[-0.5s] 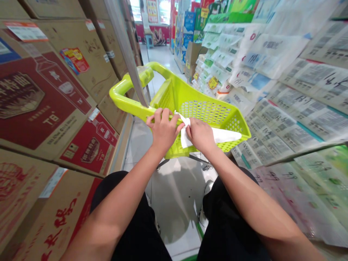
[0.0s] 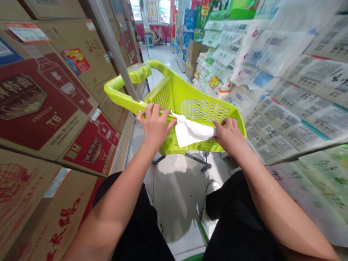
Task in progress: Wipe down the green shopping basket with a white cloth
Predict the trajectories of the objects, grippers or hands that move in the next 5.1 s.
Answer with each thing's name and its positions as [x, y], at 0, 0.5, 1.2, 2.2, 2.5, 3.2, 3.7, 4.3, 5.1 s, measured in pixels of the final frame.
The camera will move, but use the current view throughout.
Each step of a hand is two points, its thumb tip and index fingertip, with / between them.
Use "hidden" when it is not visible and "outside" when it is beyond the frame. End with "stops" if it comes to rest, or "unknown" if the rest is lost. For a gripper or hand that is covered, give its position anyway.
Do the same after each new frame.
lime green shopping basket cart: [182, 115] [181, 114] [180, 113] [177, 118] [179, 118] [180, 118] [191, 115] [188, 114] [184, 114]
white cloth: [195, 131] [196, 130] [191, 132] [209, 138] [205, 136] [206, 135] [200, 130] [206, 130] [190, 127]
left hand: [174, 120]/[171, 114] [174, 119]/[171, 112] [167, 115]/[170, 112] [168, 118]/[167, 114] [173, 124]/[175, 111] [146, 114]/[131, 93] [165, 116]/[162, 107] [164, 114]/[159, 106] [157, 111]/[153, 104]
right hand: [215, 137]/[212, 122] [215, 137]/[215, 128] [203, 146]/[208, 142] [209, 131]/[215, 133] [200, 129]/[205, 130] [203, 129]/[208, 131] [196, 123]/[199, 124] [205, 123]/[210, 125] [188, 121]/[188, 118]

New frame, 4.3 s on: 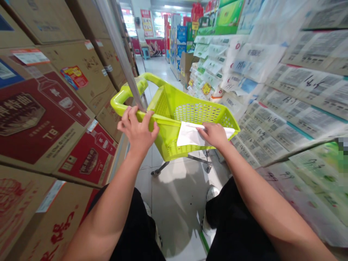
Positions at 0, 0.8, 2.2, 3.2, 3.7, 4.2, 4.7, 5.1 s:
white cloth: [199, 135] [183, 134] [191, 135] [198, 137] [187, 135] [203, 138] [187, 136] [191, 137]
left hand: [156, 122]/[152, 115] [149, 120]/[146, 113] [165, 126]/[154, 118] [162, 127]/[153, 118] [157, 128]/[153, 119] [158, 128]/[153, 118] [158, 127]/[150, 118] [155, 125]/[148, 118]
right hand: [197, 129]/[202, 131] [180, 127]/[181, 125] [167, 127]/[176, 128] [178, 129]/[187, 132] [172, 128]/[179, 129] [189, 129]/[195, 133] [164, 135]/[165, 119] [178, 140]/[174, 125]

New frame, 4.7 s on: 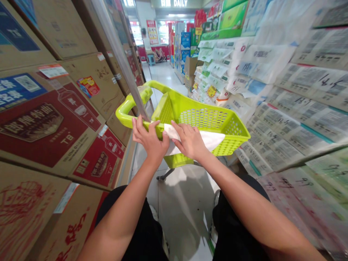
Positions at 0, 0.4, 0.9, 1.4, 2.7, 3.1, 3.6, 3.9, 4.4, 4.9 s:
white cloth: [194, 140] [198, 141] [193, 138] [197, 140] [203, 142] [192, 141] [213, 139] [202, 140] [200, 138] [204, 141]
left hand: [165, 131]/[157, 123] [162, 130]/[155, 123] [173, 132]/[162, 123] [163, 129]/[156, 122] [164, 130]/[157, 124] [157, 130]/[153, 123] [160, 131]/[155, 120] [168, 132]/[159, 122] [157, 130]/[156, 121] [167, 133]/[161, 125]
right hand: [171, 140]/[171, 123] [184, 144]/[180, 129] [172, 141]/[169, 124] [185, 145]/[181, 131] [186, 136]/[197, 136] [177, 136]/[188, 134] [200, 135]/[210, 134] [185, 137]/[195, 132] [187, 135]/[194, 130] [186, 138]/[197, 134]

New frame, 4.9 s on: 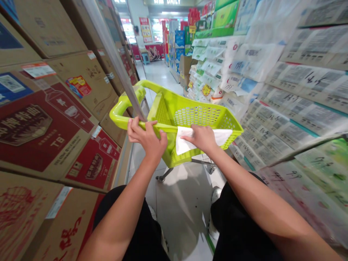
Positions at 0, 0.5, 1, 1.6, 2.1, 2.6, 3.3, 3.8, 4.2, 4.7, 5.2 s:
white cloth: [199, 139] [196, 137] [193, 139] [204, 138] [196, 136] [209, 139] [187, 137] [213, 136] [198, 137] [204, 138] [194, 138]
left hand: [162, 133]/[155, 124] [154, 130]/[153, 121] [162, 133]/[156, 125] [156, 131]/[152, 122] [173, 136]/[167, 124] [159, 131]/[158, 120] [161, 131]/[156, 124] [157, 128]/[154, 121] [165, 130]/[159, 123] [158, 130]/[153, 122] [163, 132]/[156, 124]
right hand: [181, 137]/[192, 132] [183, 134]/[190, 131] [176, 136]/[187, 132] [191, 134]/[197, 132] [175, 132]/[183, 130] [195, 135]/[203, 132] [171, 137]/[178, 129] [209, 126]/[212, 132] [184, 130]/[189, 130] [193, 126]/[200, 133] [179, 129]/[185, 132]

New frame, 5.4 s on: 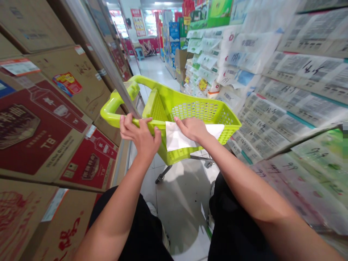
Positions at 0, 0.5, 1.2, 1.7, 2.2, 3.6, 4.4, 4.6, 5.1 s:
white cloth: [190, 136] [207, 136] [193, 136] [208, 134] [193, 135] [202, 137] [190, 137] [202, 136] [199, 136]
left hand: [157, 129]/[150, 121] [158, 128]/[153, 121] [165, 128]/[156, 121] [156, 128]/[147, 119] [162, 128]/[152, 121] [149, 128]/[142, 119] [155, 127]/[149, 121] [146, 126]/[142, 118] [152, 126]/[147, 119]
right hand: [173, 119]/[183, 130] [194, 120]/[203, 131] [173, 130]/[177, 111] [194, 127]/[197, 114] [173, 131]/[180, 119] [184, 133]/[196, 130] [172, 131]/[184, 128] [185, 131]/[195, 131] [180, 129]/[189, 129]

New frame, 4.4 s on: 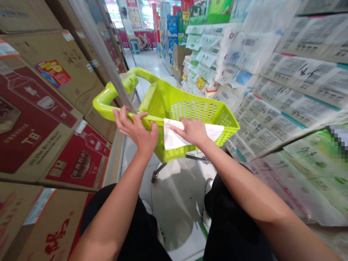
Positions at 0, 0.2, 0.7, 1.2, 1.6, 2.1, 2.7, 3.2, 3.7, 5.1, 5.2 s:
white cloth: [188, 134] [201, 134] [197, 134] [198, 134] [202, 133] [188, 133] stops
left hand: [153, 124]/[147, 117] [144, 122]/[139, 113] [150, 122]/[144, 114] [140, 120]/[135, 113] [146, 121]/[141, 112] [149, 124]/[142, 115] [148, 126]/[141, 119] [143, 124]/[138, 118] [154, 125]/[146, 115] [152, 125]/[144, 118] [150, 125]/[143, 118]
right hand: [171, 127]/[182, 126] [184, 129]/[194, 129] [179, 126]/[187, 127] [183, 128]/[191, 128] [186, 127]/[191, 127] [173, 127]/[179, 127] [173, 132]/[162, 122] [175, 132]/[163, 124] [169, 128]/[156, 116] [172, 128]/[171, 111] [172, 131]/[177, 119]

